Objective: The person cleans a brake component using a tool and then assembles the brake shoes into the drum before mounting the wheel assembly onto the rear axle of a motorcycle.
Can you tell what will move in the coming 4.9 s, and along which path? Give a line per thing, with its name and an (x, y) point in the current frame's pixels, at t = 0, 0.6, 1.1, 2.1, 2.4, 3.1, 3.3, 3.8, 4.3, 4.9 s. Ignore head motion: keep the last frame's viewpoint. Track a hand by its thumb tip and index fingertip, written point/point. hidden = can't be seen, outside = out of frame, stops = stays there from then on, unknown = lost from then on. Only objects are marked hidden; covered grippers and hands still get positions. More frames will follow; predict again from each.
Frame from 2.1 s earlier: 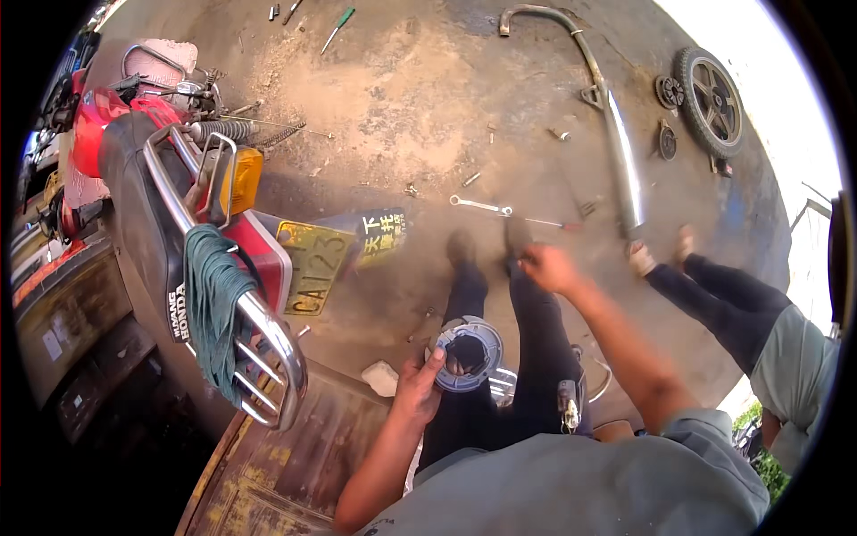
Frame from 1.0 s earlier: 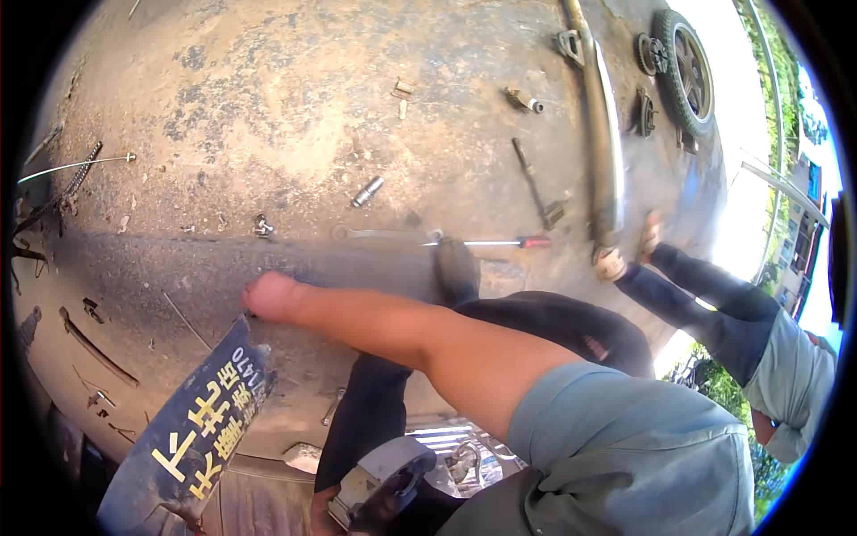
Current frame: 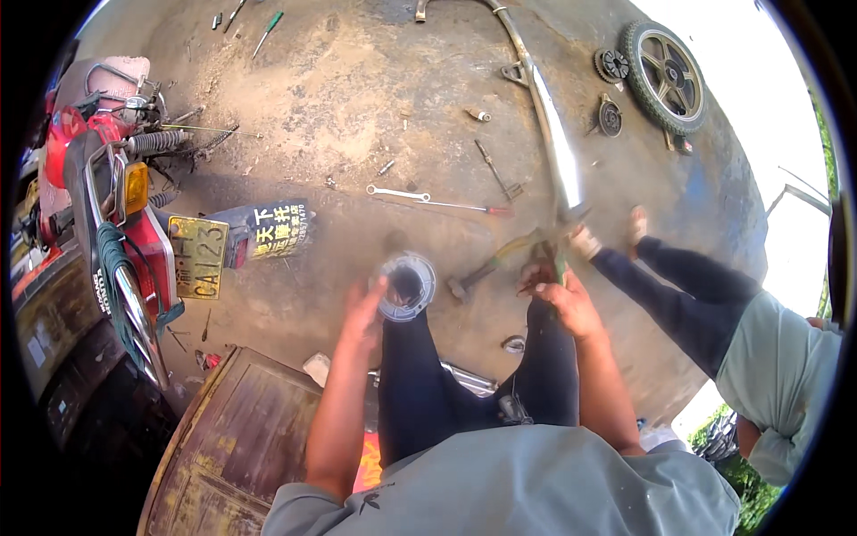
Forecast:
silver brake shoe pair: (404, 285) (577, 342) (589, 346) (648, 248) (632, 205) (626, 190) (627, 191) (627, 190) (626, 187) (619, 184)
green-handled long-nose pliers: (558, 261) (614, 286) (605, 311) (658, 222) (654, 191) (632, 195) (632, 194) stops
left hand: (379, 275)/(378, 273) (560, 343)/(557, 330) (572, 352)/(576, 341) (641, 245)/(643, 241) (621, 189)/(624, 188) (621, 172)/(624, 169) (623, 173)/(626, 173) (623, 169)/(626, 170) (623, 169)/(625, 169) (620, 165)/(615, 161)
right hand: (540, 290)/(529, 258) (630, 302)/(597, 263) (602, 336)/(595, 313) (656, 232)/(648, 232) (653, 207)/(642, 198) (642, 214)/(630, 207) (640, 213)/(629, 208) (636, 211)/(625, 207) (634, 212)/(625, 209) (639, 209)/(629, 194)

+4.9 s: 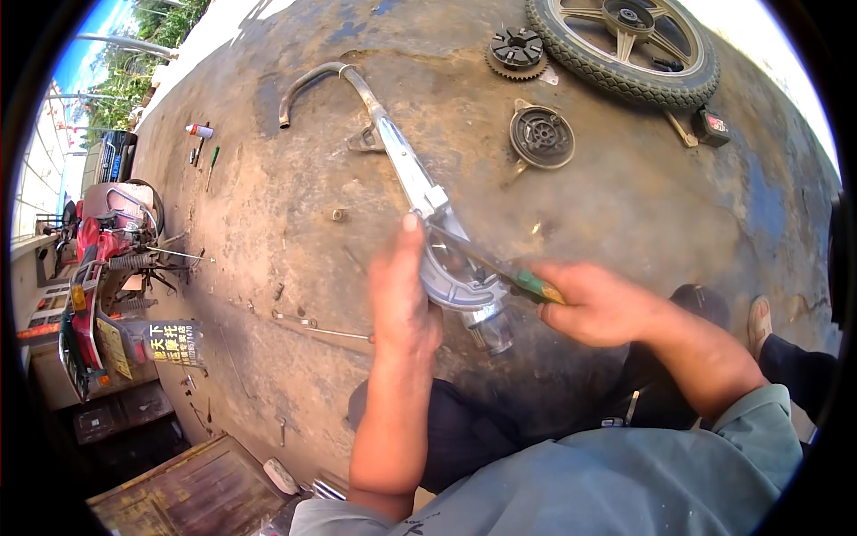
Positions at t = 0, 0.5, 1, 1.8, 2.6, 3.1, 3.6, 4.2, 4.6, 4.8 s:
silver brake shoe pair: (455, 263) (454, 260) (451, 264) (461, 231) (532, 299) (469, 255) (447, 255) (445, 257) (449, 253) (451, 253)
green-handled long-nose pliers: (501, 268) (496, 272) (493, 279) (538, 209) (548, 176) (555, 185) (511, 270) (511, 264) stops
left hand: (404, 217)/(431, 211) (412, 215)/(436, 213) (413, 218)/(437, 217) (410, 231)/(414, 196) (497, 237)/(524, 248) (422, 223)/(445, 211) (403, 226)/(419, 210) (426, 221)/(426, 209) (416, 223)/(426, 210) (419, 222)/(429, 207)
right hand: (551, 311)/(520, 276) (527, 313)/(512, 273) (521, 321)/(515, 298) (512, 228)/(498, 229) (549, 236)/(535, 218) (549, 262)/(531, 229) (550, 315)/(522, 308) (545, 315)/(521, 311) (541, 311)/(525, 298) (536, 309)/(519, 292)

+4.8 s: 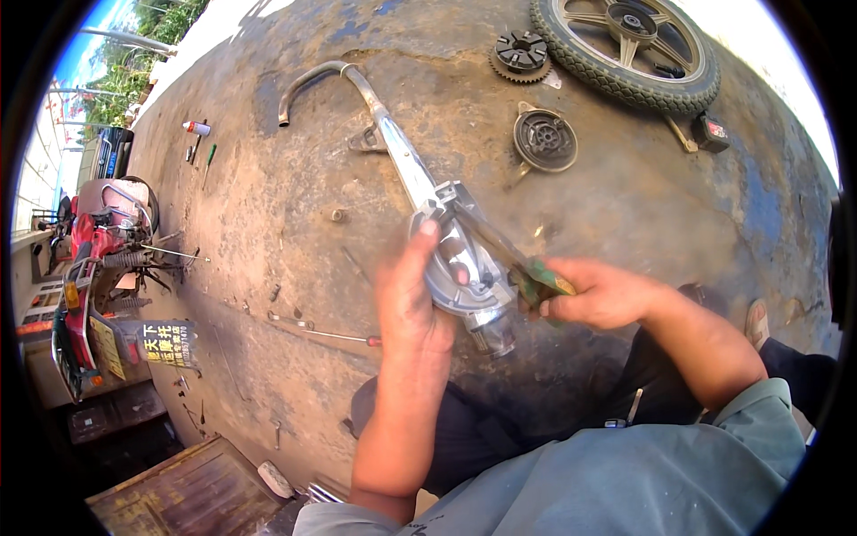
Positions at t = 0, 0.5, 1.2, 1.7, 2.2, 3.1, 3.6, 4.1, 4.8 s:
green-handled long-nose pliers: (520, 264) (520, 271) (505, 269) (508, 274) (505, 275) (506, 274) (504, 276) (506, 270) (509, 277)
left hand: (431, 223)/(439, 208) (433, 227)/(441, 216) (414, 212)/(432, 212) (427, 213)/(442, 214) (424, 210)/(434, 210) (422, 210)/(436, 211) (414, 209)/(440, 209) (417, 205)/(438, 208) (420, 206)/(440, 208)
right hand: (546, 312)/(527, 296) (544, 317)/(525, 309) (541, 313)/(518, 274) (537, 312)/(519, 270) (533, 318)/(517, 283) (531, 317)/(521, 283) (529, 319)/(519, 286) (532, 312)/(521, 275) (531, 322)/(519, 291)

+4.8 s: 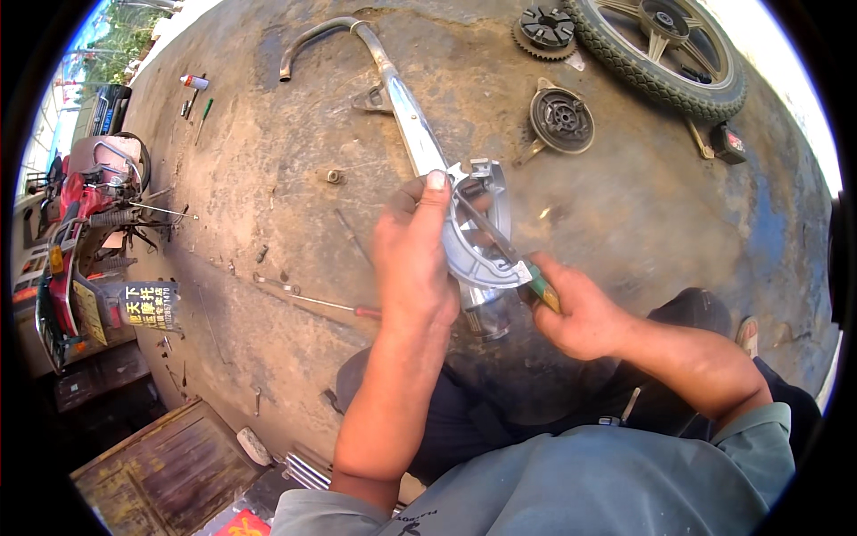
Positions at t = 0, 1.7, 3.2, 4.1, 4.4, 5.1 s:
silver brake shoe pair: (482, 229) (464, 232) (461, 233) (454, 234) (459, 236) (463, 238)
green-handled long-nose pliers: (518, 260) (508, 261) (505, 261) (495, 273) (502, 264) (502, 266)
left hand: (434, 172)/(453, 177) (426, 179)/(435, 180) (423, 174)/(439, 177) (415, 171)/(426, 177) (427, 173)/(428, 180) (433, 172)/(438, 177)
right hand: (538, 311)/(527, 276) (529, 311)/(528, 277) (526, 311)/(519, 274) (525, 320)/(504, 290) (522, 314)/(509, 274) (517, 319)/(505, 274)

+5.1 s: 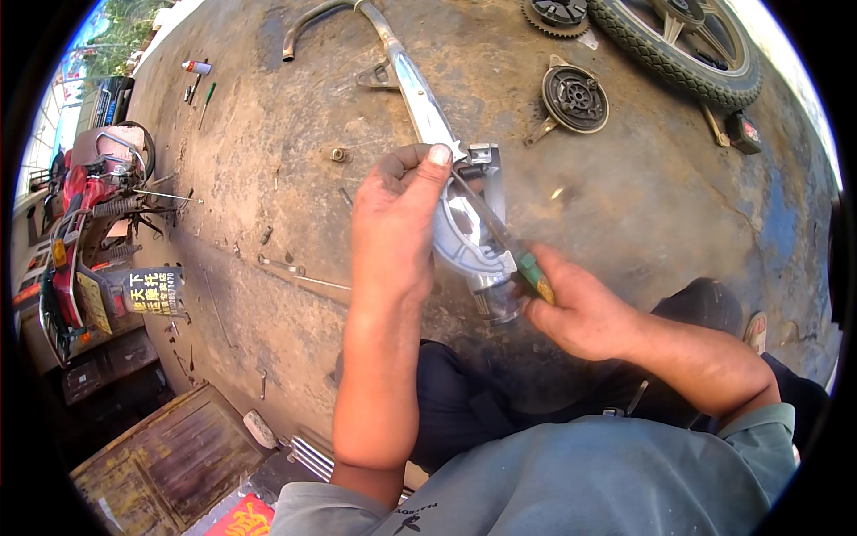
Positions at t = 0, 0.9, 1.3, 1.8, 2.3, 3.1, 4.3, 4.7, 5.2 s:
silver brake shoe pair: (471, 217) (466, 210) (461, 210) (469, 212) (439, 203) (426, 195) (539, 163) (534, 78) (562, 120)
green-handled long-nose pliers: (513, 248) (517, 250) (515, 250) (518, 243) (518, 250) (545, 238) stops
round brake backing plate with lever: (576, 98) (576, 98) (576, 98) (576, 98) (576, 98) (576, 98) (565, 113) (582, 105) (641, 124)
left hand: (438, 145)/(444, 151) (431, 143)/(443, 148) (427, 148)/(432, 148) (443, 144)/(444, 150) (399, 138)/(410, 141) (420, 127)/(435, 128) (453, 136)/(453, 155) (455, 39)/(448, 69) (519, 98)/(517, 107)
right hand: (528, 305)/(516, 256) (529, 302)/(515, 275) (535, 300)/(513, 261) (537, 296)/(524, 248) (549, 295)/(530, 268) (541, 127)/(517, 136) (564, 86)/(539, 65) (577, 86)/(541, 72) (622, 122)/(587, 135)

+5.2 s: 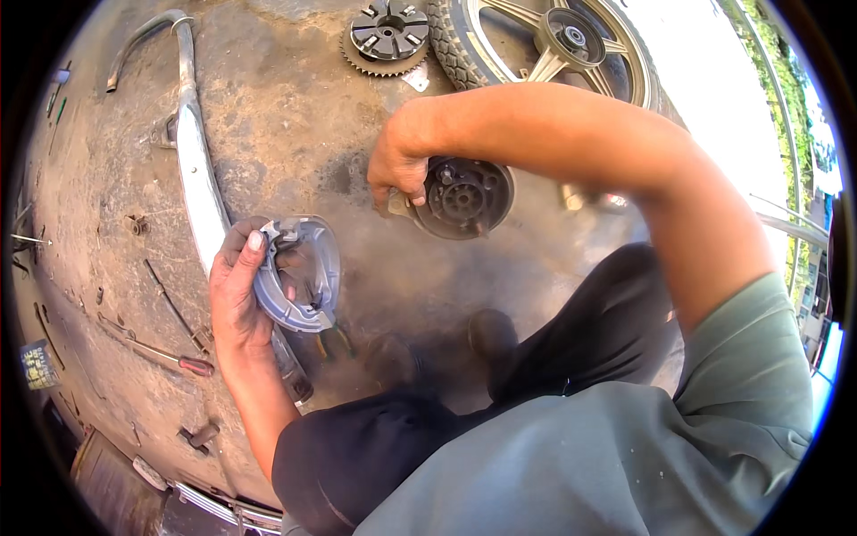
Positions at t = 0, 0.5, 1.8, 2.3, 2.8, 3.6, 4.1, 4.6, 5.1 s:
silver brake shoe pair: (296, 273) (307, 307) (432, 315) stops
round brake backing plate with lever: (461, 196) (421, 223) (419, 218) (425, 216) (431, 186) (414, 201) (389, 216) (430, 192) (444, 190)
left hand: (257, 227)/(269, 217) (279, 271)/(289, 267) (424, 300)/(416, 286) (387, 233)/(376, 227) (382, 205)/(386, 196) (396, 223)/(380, 182) (379, 199)/(382, 191) (404, 145)/(391, 150) (418, 204)/(419, 207)
right hand: (427, 203)/(384, 210) (387, 223)/(351, 217) (489, 219)/(486, 203) (467, 254)/(464, 214) (459, 235)/(477, 234) (475, 240)/(475, 264) (429, 261)/(430, 225) (423, 239)/(420, 224) (443, 239)/(433, 230)

